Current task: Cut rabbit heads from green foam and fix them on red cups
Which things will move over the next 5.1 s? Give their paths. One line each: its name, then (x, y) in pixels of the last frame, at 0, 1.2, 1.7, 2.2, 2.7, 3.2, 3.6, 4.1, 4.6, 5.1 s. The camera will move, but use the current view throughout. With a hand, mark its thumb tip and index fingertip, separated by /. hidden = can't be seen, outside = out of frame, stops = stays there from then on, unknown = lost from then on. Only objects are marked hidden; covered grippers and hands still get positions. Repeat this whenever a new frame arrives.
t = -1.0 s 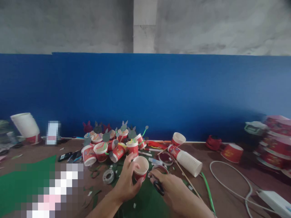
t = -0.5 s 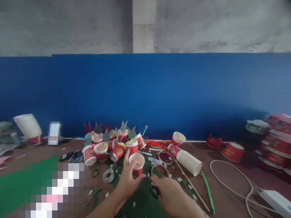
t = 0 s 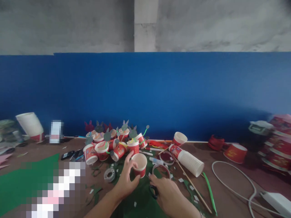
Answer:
black-handled scissors: (153, 188) (150, 192) (150, 192) (150, 192) (149, 192) (150, 192) (154, 184) (150, 192) (153, 190) (160, 188)
right hand: (158, 191)/(150, 183) (154, 194)/(147, 183) (152, 192)/(146, 184) (150, 189)/(145, 185) (148, 187)/(143, 181) (148, 185)/(143, 180) (144, 179)/(141, 182) (143, 188)/(143, 183) (142, 184)/(142, 183) (146, 175)/(141, 181)

